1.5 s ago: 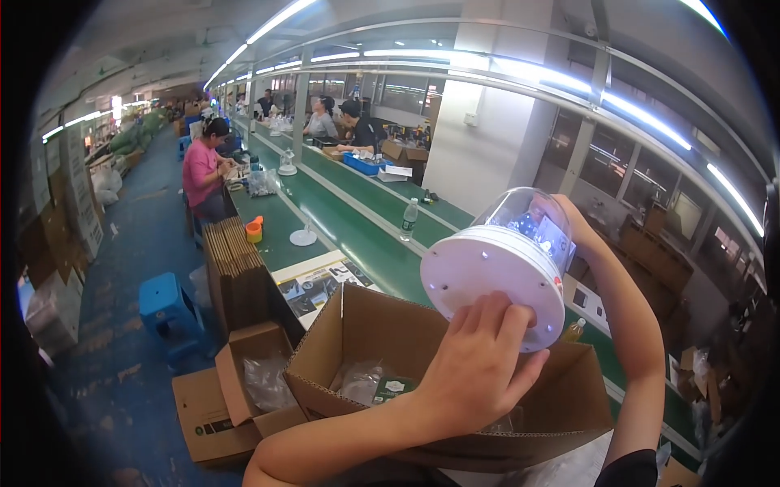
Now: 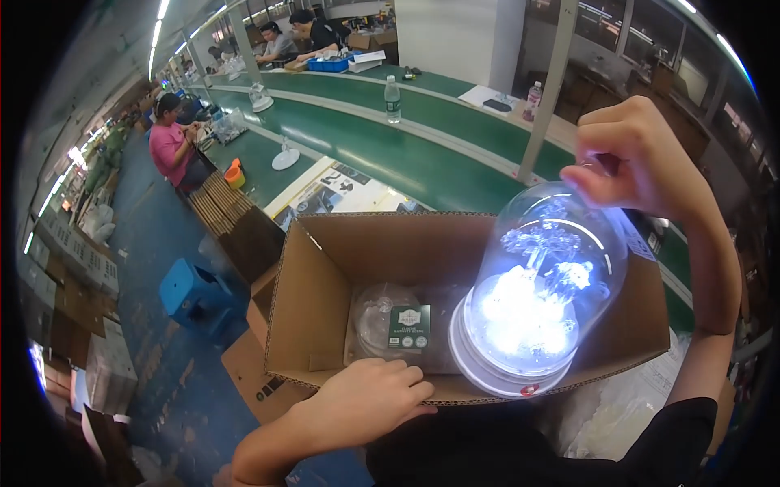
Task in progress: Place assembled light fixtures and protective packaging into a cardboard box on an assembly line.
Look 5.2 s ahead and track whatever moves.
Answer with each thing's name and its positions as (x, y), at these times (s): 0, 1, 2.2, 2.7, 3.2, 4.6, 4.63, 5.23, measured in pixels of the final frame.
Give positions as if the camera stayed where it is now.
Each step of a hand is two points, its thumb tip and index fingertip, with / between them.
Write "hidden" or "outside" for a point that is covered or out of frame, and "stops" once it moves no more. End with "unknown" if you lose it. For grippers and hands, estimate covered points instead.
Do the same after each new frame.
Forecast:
clear dome lamp with white base: (539, 290) (476, 302) (473, 309) (471, 309) (472, 319) (466, 314) (467, 313) (475, 313)
left hand: (431, 411)/(413, 395) (418, 430)/(434, 400) (461, 383)/(452, 383) (456, 383)/(462, 379) (500, 368)/(485, 370) (372, 207)/(357, 161) (384, 201)/(371, 156) (438, 206)/(421, 198)
right hand: (566, 174)/(612, 171) (496, 292)/(504, 289) (476, 310)/(493, 300) (470, 318)/(483, 307) (472, 322)/(484, 308) (484, 305)/(490, 286) (485, 306)/(491, 285) (520, 206)/(528, 188)

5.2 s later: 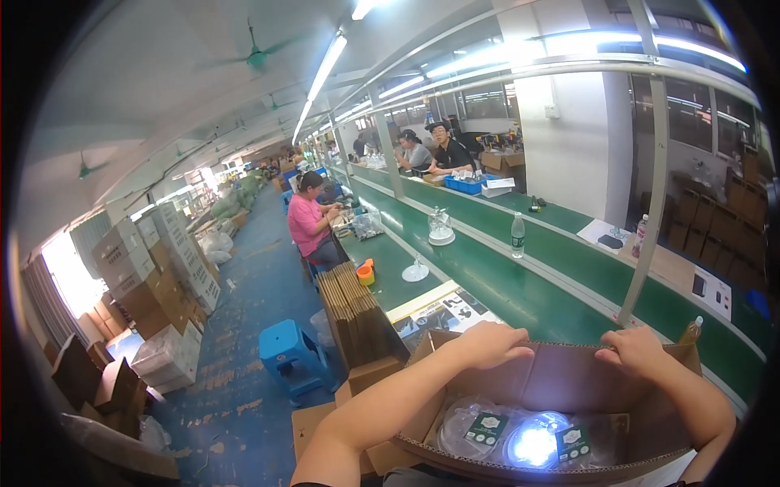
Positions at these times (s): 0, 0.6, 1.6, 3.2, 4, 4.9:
right hand: (599, 356)/(610, 339) (600, 359)/(608, 355) (601, 358)/(606, 357) unknown

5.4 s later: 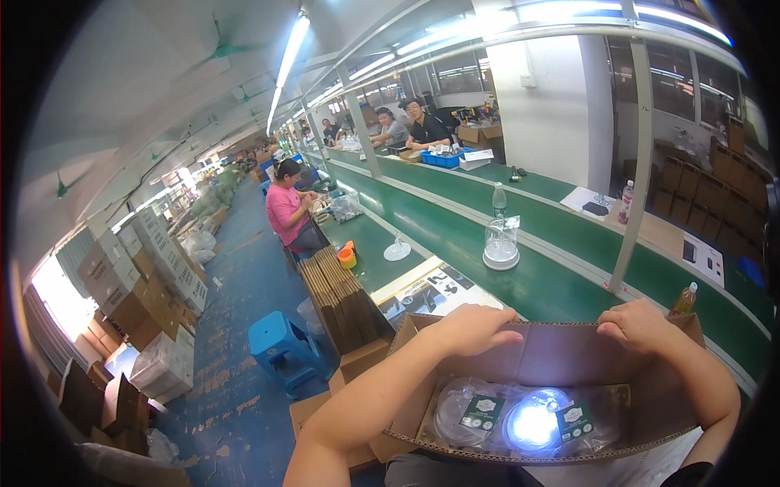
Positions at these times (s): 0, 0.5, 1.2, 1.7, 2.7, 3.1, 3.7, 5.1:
clear dome lamp with white base: (501, 243) (501, 243) (501, 243) (501, 243) (501, 243) (555, 247) (568, 258) (605, 260)

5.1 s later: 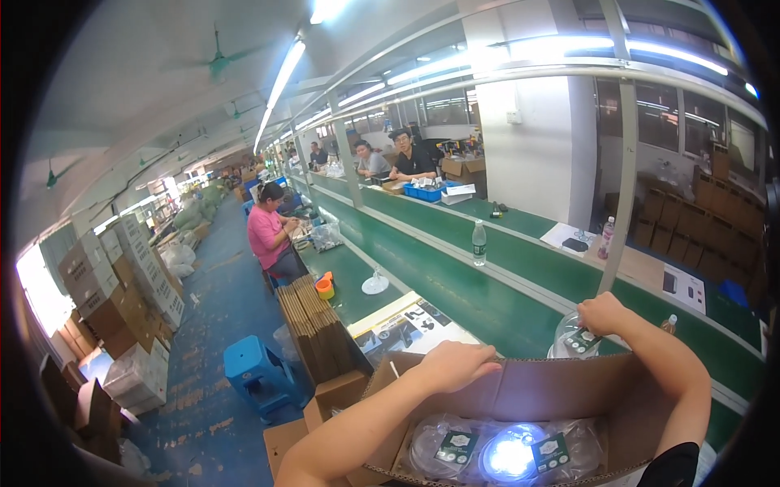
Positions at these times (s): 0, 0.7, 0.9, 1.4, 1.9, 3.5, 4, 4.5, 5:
clear dome lamp with white base: (574, 340) (609, 347) (608, 353) (612, 359) (601, 351) (581, 348) (606, 366) (599, 353) (578, 349)
small white earbud: hidden hidden hidden (368, 295) (434, 325) hidden hidden hidden hidden
right hand: (579, 326)/(588, 315) (561, 341)/(573, 330) (566, 340)/(576, 328) (568, 342)/(578, 330) (570, 343)/(579, 330) (570, 345)/(580, 332) stops

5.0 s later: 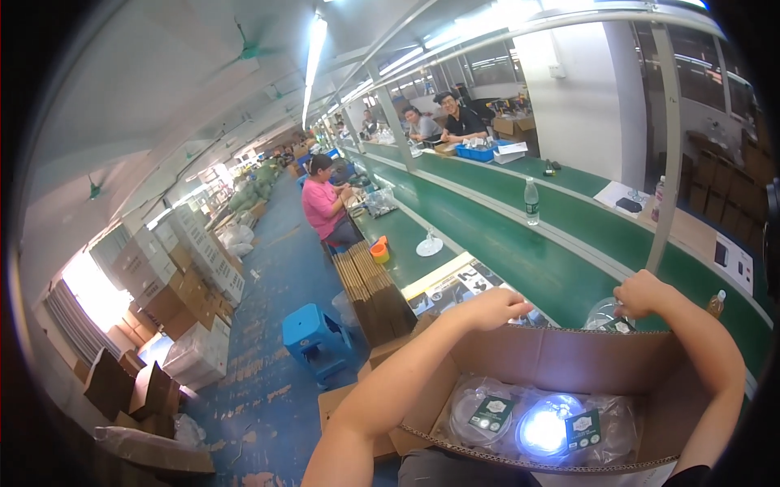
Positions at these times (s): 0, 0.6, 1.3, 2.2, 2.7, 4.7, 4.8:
clear dome lamp with white base: (608, 319) (612, 321) (612, 321) (610, 318) (614, 229) (554, 214) (553, 213)
left hand: (532, 306)/(521, 316) (525, 301)/(516, 309) (522, 302)/(515, 309) (505, 301)/(502, 307) (519, 295)/(515, 294) (557, 292)/(552, 261) (557, 292)/(553, 262)
right hand: (617, 318)/(627, 303) (619, 319)/(629, 305) (617, 322)/(629, 308) (615, 309)/(628, 297) (621, 191)/(632, 181) (577, 111)/(618, 124) (575, 113)/(617, 124)

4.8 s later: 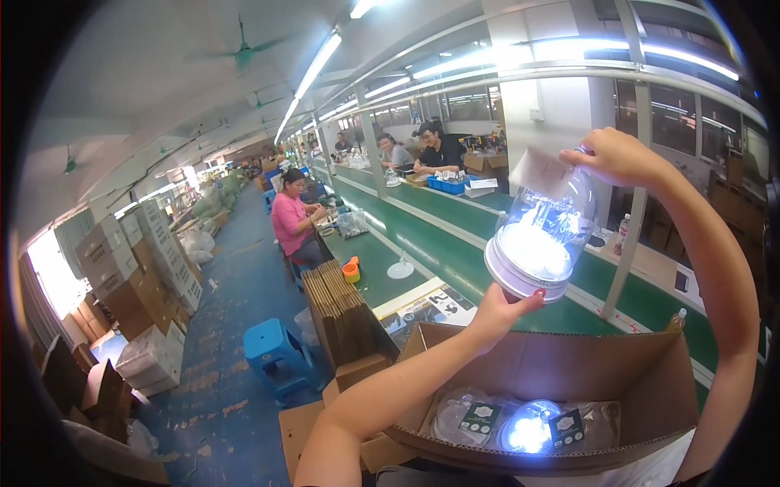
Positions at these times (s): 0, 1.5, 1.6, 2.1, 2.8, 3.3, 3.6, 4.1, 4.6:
clear dome lamp with white base: (541, 234) (654, 339) (648, 353) (635, 387) (627, 394) (621, 399) (621, 405) stops
left hand: (542, 300)/(536, 277) (521, 428)/(537, 408) (516, 439)/(535, 417) (547, 407)/(566, 403) (564, 419)/(571, 413) (557, 417)/(562, 419) (562, 424)/(568, 425) (579, 416)/(585, 414) (597, 428)/(607, 418)
right hand: (568, 154)/(598, 166) (677, 286)/(672, 261) (664, 324)/(662, 302) (659, 383)/(655, 367) (652, 399)/(649, 391) (648, 401)/(647, 396) (654, 410)/(650, 404) (657, 418)/(658, 413) (657, 422)/(658, 416)

